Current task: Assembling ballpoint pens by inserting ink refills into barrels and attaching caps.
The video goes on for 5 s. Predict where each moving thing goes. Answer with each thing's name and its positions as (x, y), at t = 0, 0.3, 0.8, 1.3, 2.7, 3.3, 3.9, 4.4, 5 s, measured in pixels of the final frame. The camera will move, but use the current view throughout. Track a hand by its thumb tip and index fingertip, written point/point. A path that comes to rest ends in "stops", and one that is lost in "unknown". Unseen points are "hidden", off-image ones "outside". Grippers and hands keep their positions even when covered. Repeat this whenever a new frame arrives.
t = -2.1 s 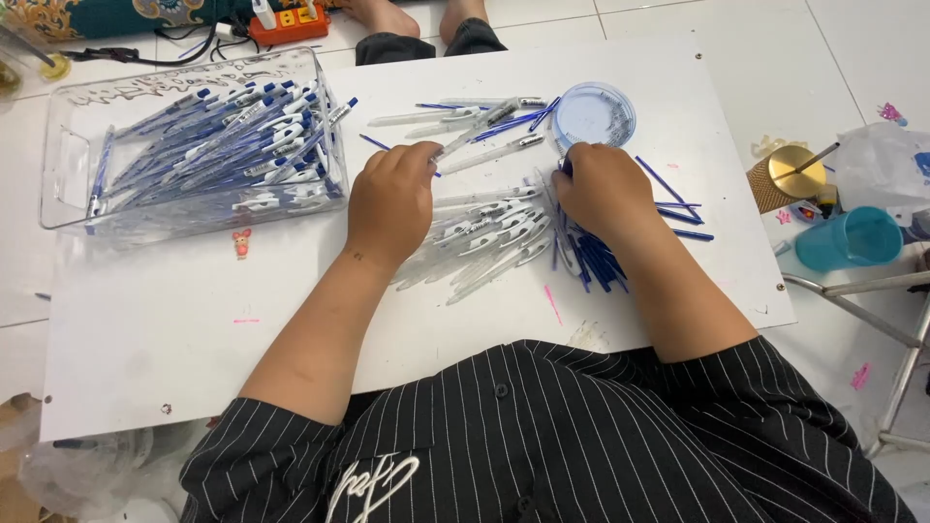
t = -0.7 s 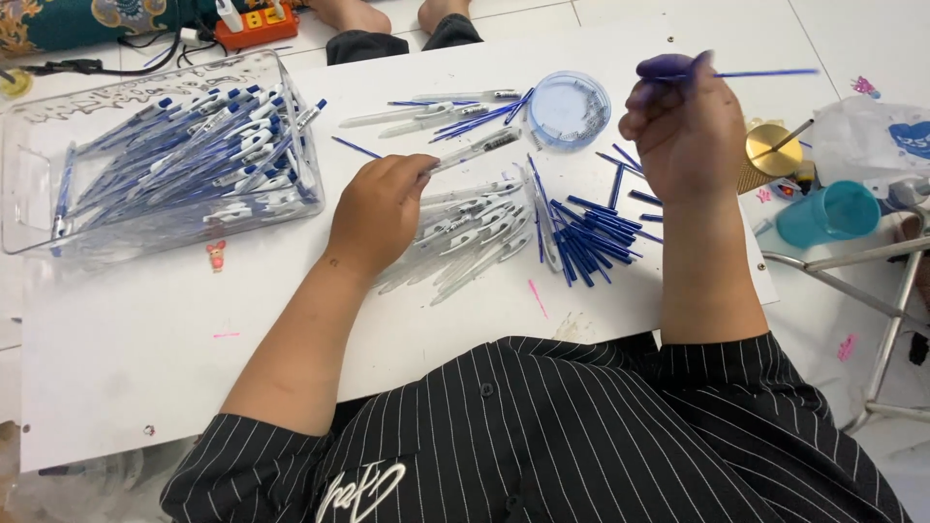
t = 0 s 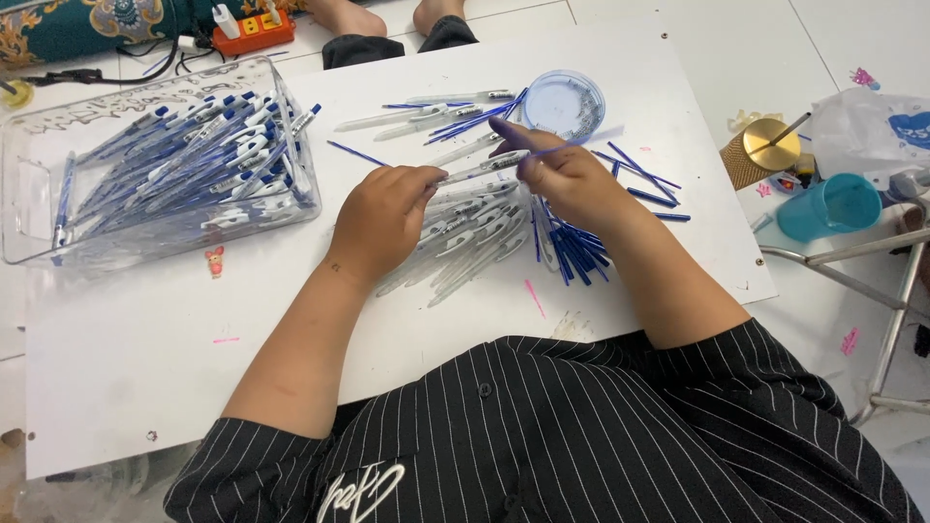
clear pen barrel with white clip: (480, 170) (417, 121) (451, 127) (452, 127) (486, 166) (490, 181) (494, 176) (490, 178) (441, 157)
thin blue ink refill: (570, 144) (461, 77) hidden hidden hidden hidden hidden hidden hidden
short blue pen plunger: hidden hidden hidden hidden (560, 157) (550, 176) (559, 165) (549, 172) hidden
pile of blue pen parts: (578, 238) (578, 238) (552, 237) (505, 229) (510, 221) stops
pile of clear pen barrels: (464, 237) (464, 237) (464, 237) (437, 247) stops
left hand: (426, 186)/(440, 177) (382, 162)/(391, 148) (417, 177)/(423, 160) (416, 174)/(421, 155) (426, 185)/(437, 172) (428, 191)/(447, 182) (433, 187)/(445, 180) (428, 190)/(440, 187) (377, 168)/(404, 157)
right hand: (511, 150)/(494, 121) (631, 176)/(663, 65) (525, 249)/(543, 176) (505, 182)/(493, 157) (561, 155)/(552, 154) (550, 173)/(542, 165) (547, 172)/(539, 166) (557, 166)/(545, 178) (591, 137)/(557, 144)

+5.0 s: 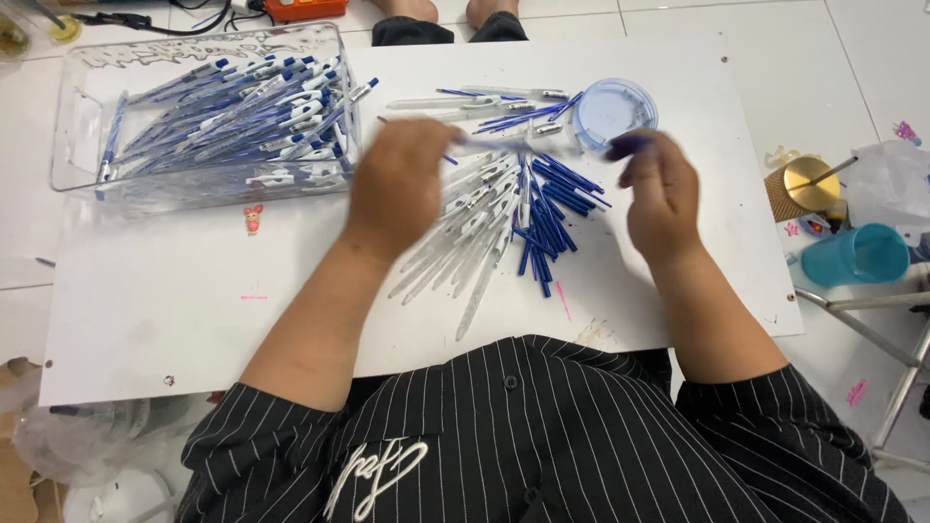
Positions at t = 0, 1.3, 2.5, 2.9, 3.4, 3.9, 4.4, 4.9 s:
clear pen barrel with white clip: hidden (475, 166) (502, 146) (505, 145) (502, 145) (497, 135) (498, 133) (497, 143)
left hand: (431, 146)/(460, 139) (445, 179)/(442, 190) (446, 168)/(470, 159) (439, 171)/(471, 155) (437, 173)/(470, 154) (447, 154)/(462, 152) (460, 158)/(466, 158) (459, 158)/(462, 162)
right hand: (649, 145)/(611, 148) (602, 133)/(609, 131) (560, 151)/(554, 142) (567, 141)/(555, 135) (569, 140)/(554, 134) (549, 166)/(554, 161) (569, 141)/(562, 139) (569, 142)/(562, 135)

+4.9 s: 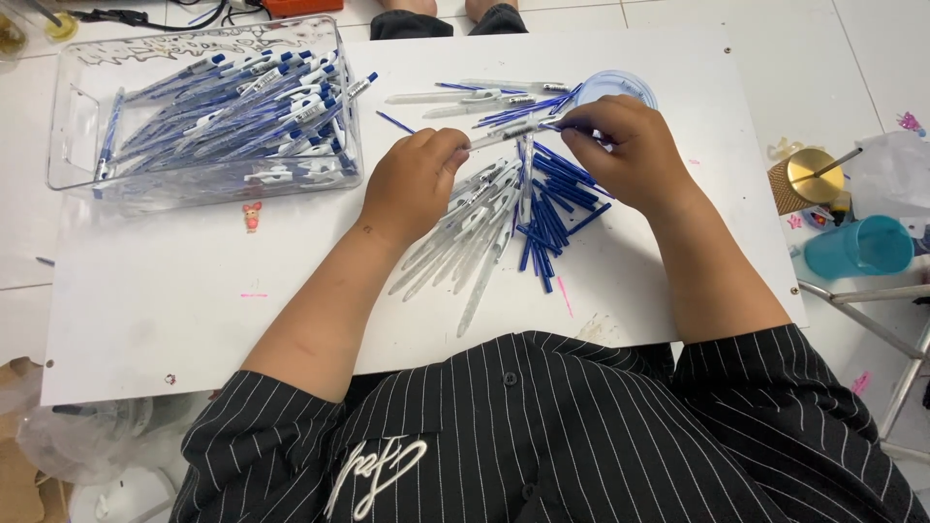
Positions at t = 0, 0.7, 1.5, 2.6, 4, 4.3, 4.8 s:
clear pen barrel with white clip: (497, 137) (470, 103) (490, 130) (507, 140) hidden hidden hidden
thin blue ink refill: (559, 126) (512, 57) hidden hidden hidden hidden hidden
short blue pen plunger: hidden hidden (559, 152) (570, 117) hidden hidden hidden
left hand: (459, 152)/(462, 156) (448, 137)/(446, 134) (460, 151)/(458, 149) (471, 157)/(477, 153) (251, 120)/(263, 76) (409, 126)/(410, 138) (458, 197)/(436, 204)
right hand: (570, 135)/(562, 128) (604, 94)/(600, 84) (561, 159)/(565, 143) (570, 118)/(565, 110) (660, 88)/(640, 67) (609, 101)/(603, 95) (609, 118)/(608, 108)

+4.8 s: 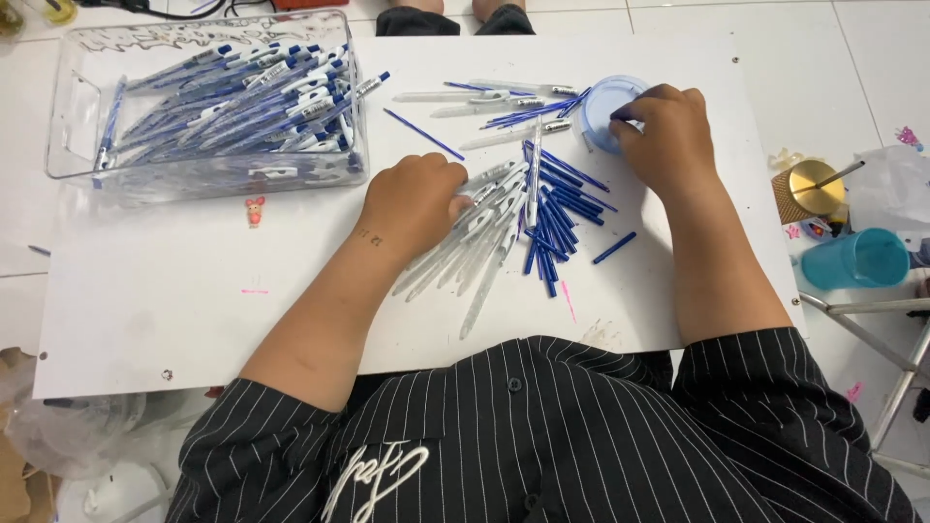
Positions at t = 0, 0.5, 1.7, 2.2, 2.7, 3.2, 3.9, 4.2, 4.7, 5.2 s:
clear pen barrel with white clip: hidden (490, 170) (504, 155) (446, 113) (438, 95) (490, 144) (513, 176) (513, 175) (477, 129) (480, 132)
thin blue ink refill: hidden hidden hidden (562, 173) (583, 158) (592, 130) (647, 129) (651, 123) hidden hidden
left hand: (466, 198)/(443, 205) (471, 178)/(472, 178) (479, 173)/(481, 165) (446, 136)/(440, 131) (437, 127)/(438, 121) (476, 160)/(473, 146) (504, 189)/(500, 173) (503, 187)/(500, 171) (468, 154)/(459, 144) (468, 151)/(454, 143)
right hand: (619, 124)/(618, 113) (631, 113)/(630, 103) (575, 133)/(571, 130) (575, 180)/(571, 164) (600, 173)/(601, 155) (616, 125)/(614, 120) (621, 141)/(629, 143) (622, 130)/(624, 127) (594, 186)/(601, 162) (627, 249)/(616, 215)

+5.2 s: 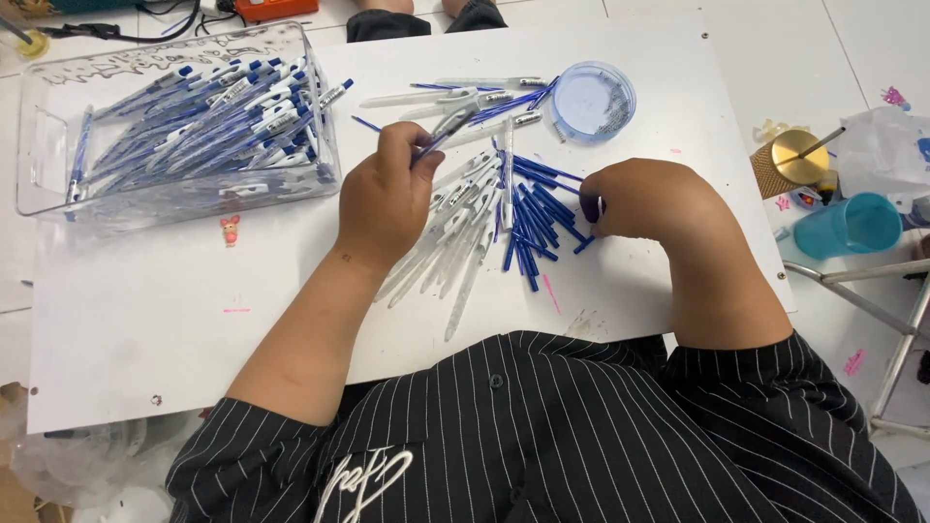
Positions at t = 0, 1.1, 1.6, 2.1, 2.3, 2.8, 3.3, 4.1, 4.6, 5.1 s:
clear pen barrel with white clip: (443, 132) (468, 152) (475, 161) (478, 166) (476, 166) (489, 176) (495, 178) (358, 83) hidden hidden
short blue pen plunger: (590, 238) (544, 146) (550, 135) (545, 142) (539, 145) (549, 162) (542, 162) hidden hidden hidden
left hand: (433, 152)/(419, 145) (458, 174)/(448, 160) (462, 179)/(460, 166) (460, 183)/(455, 176) (458, 182)/(450, 180) (471, 187)/(466, 184) (473, 194)/(469, 193) (317, 109)/(319, 95) (269, 107)/(256, 82) (427, 195)/(410, 211)
right hand: (605, 237)/(593, 203) (581, 152)/(581, 137) (584, 136)/(587, 125) (561, 142)/(551, 136) (553, 144)/(545, 138) (543, 153)/(535, 149) (547, 149)/(540, 161) (614, 90)/(604, 55) (664, 55)/(675, 28) (601, 102)/(598, 94)

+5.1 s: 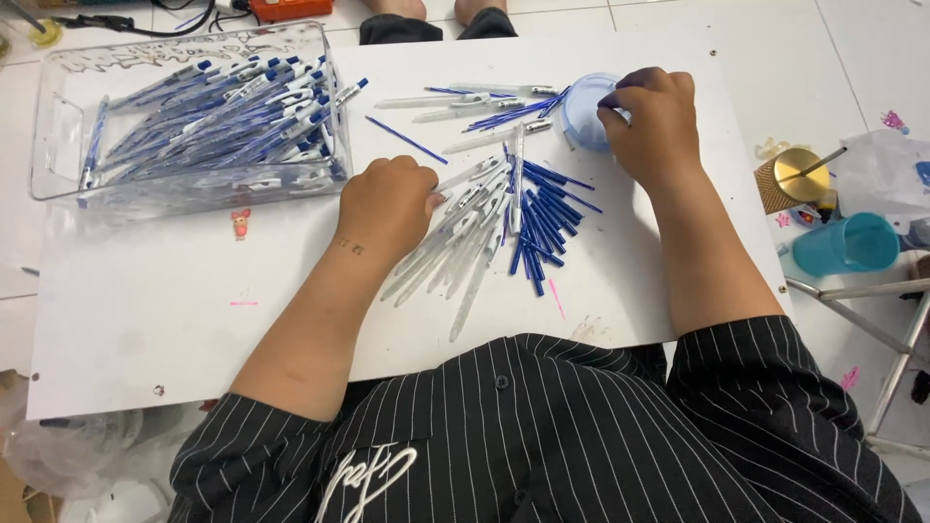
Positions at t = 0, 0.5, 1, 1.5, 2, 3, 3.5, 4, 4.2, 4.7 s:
clear pen barrel with white clip: hidden hidden (473, 174) (469, 167) (478, 171) (484, 151) (483, 151) (477, 146) (481, 139) (498, 150)
left hand: (433, 196)/(416, 211) (433, 189)/(427, 200) (441, 186)/(442, 192) (436, 180)/(439, 173) (409, 191)/(446, 173) (442, 172)/(453, 166) (444, 170)/(445, 170) (456, 174)/(444, 153) (450, 172)/(461, 145) (452, 172)/(472, 159)
right hand: (607, 110)/(604, 103) (605, 114)/(619, 129) (610, 117)/(609, 111) (608, 118)/(611, 115) (610, 116)/(608, 110) (616, 91)/(612, 79) (610, 111)/(612, 96) (613, 103)/(605, 99) (601, 90)/(596, 84) (551, 133)/(544, 126)

